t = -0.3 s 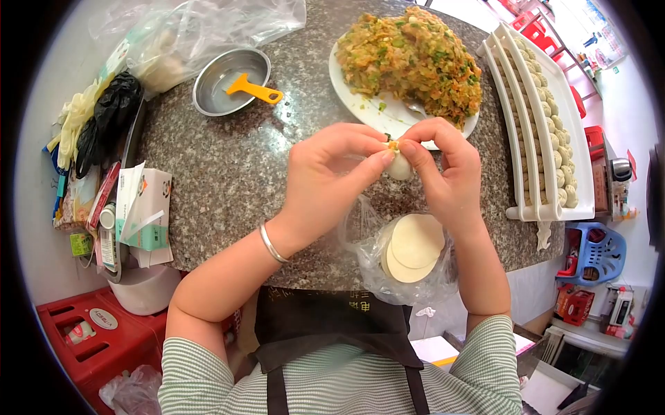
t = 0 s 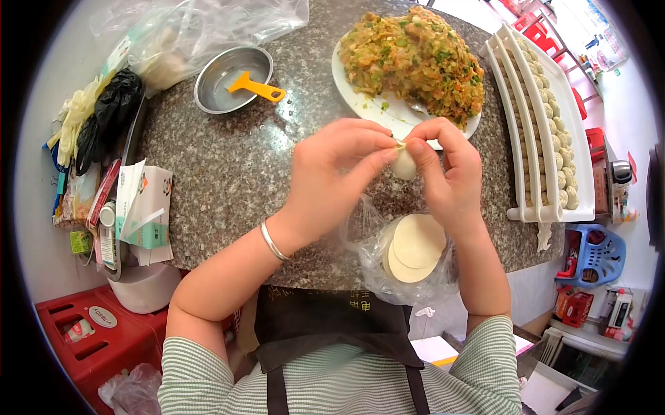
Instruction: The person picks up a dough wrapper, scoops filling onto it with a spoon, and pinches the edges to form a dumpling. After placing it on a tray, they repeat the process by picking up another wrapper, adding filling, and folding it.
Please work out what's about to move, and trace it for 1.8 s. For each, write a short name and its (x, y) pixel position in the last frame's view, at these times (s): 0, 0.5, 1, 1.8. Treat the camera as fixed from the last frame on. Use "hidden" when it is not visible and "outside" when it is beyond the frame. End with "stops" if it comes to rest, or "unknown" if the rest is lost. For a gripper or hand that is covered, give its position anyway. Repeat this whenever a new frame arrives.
filled dough dumpling: (403, 161) (396, 163) (396, 166) (387, 159)

